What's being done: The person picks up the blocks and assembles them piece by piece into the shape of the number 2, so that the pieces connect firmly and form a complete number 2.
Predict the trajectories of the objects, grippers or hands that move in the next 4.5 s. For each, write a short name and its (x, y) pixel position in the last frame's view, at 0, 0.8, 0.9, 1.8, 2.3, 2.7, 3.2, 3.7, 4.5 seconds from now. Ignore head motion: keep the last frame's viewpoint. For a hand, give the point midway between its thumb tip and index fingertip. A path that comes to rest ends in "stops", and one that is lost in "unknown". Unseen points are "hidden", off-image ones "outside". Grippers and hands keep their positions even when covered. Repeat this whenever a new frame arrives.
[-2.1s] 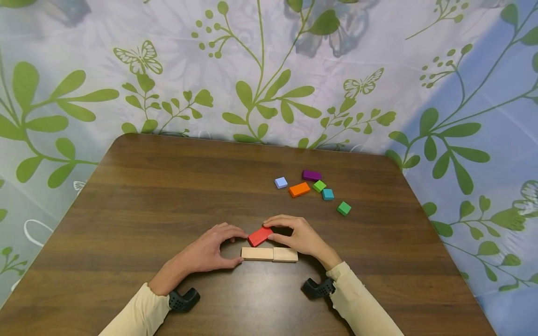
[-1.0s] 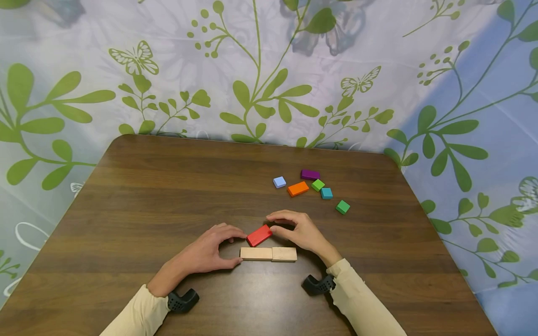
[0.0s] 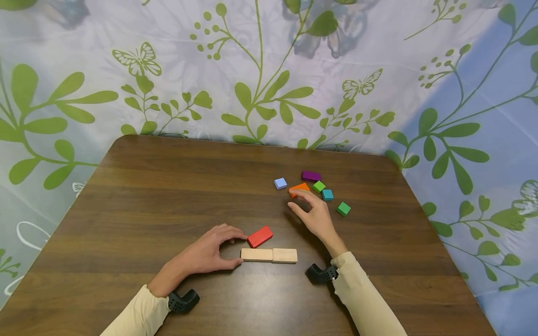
right hand: (293, 199) (304, 189) (303, 189) (302, 190) (302, 189) (303, 190) (303, 192) (302, 193) (301, 198)

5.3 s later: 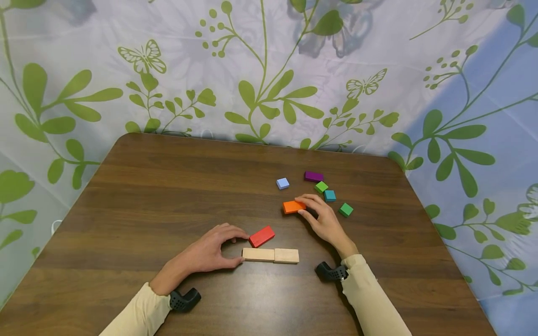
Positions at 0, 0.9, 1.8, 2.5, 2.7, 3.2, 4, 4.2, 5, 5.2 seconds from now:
orange rectangular block: (293, 206) (288, 219) (282, 221) stops
right hand: (301, 207) (294, 218) (288, 220) stops

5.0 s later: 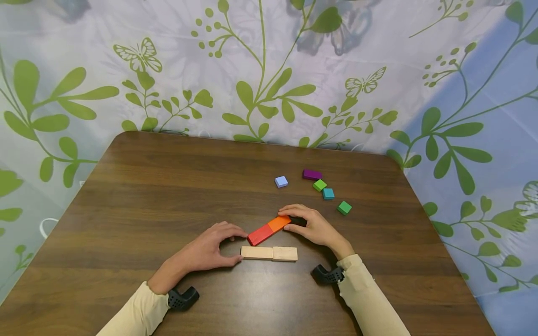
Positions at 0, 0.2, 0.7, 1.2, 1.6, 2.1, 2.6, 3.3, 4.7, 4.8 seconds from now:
right hand: (285, 223) (285, 222) (285, 221) (289, 215) (297, 209) (312, 202) (327, 199) (340, 201) (346, 207) (346, 207)

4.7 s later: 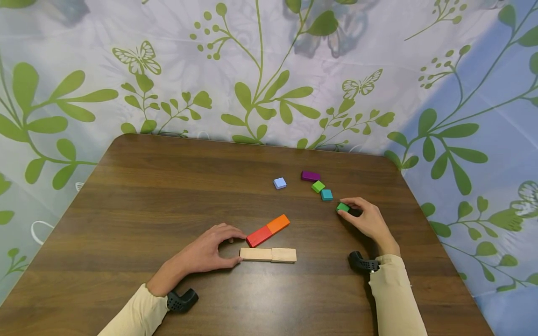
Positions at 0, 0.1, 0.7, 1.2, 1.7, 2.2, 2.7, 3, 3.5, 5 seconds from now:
dark green square block: (343, 208) (343, 208) (338, 206) (330, 203) (318, 204) (309, 206) (302, 208) (299, 209) (293, 211) (290, 211)
right hand: (344, 208) (344, 208) (340, 205) (332, 204) (322, 205) (313, 209) (305, 211) (302, 211) (297, 213) (296, 213)

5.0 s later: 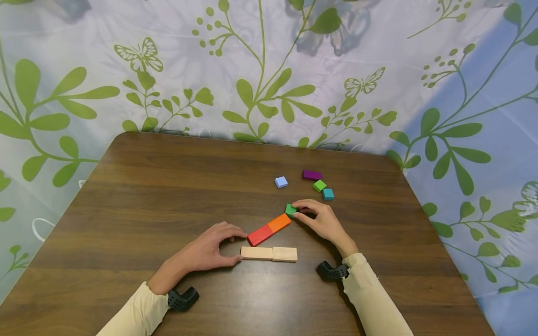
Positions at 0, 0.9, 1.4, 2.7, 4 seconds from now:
left hand: (248, 249) (249, 249) (247, 241) (276, 182) (284, 183)
right hand: (297, 212) (298, 210) (302, 208) (309, 201) (308, 202)

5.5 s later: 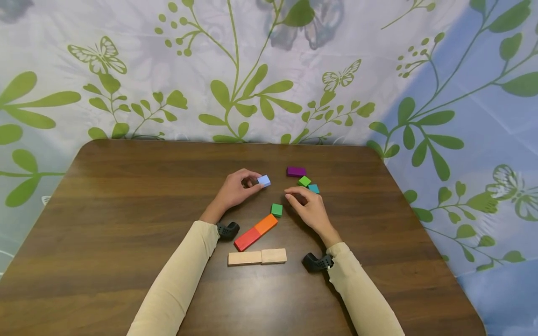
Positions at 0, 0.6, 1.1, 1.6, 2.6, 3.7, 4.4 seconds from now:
light blue square block: (264, 181) (268, 187) (269, 191) (271, 192) (273, 196) stops
right hand: (289, 195) (283, 187) (277, 189) (279, 191) (281, 195) stops

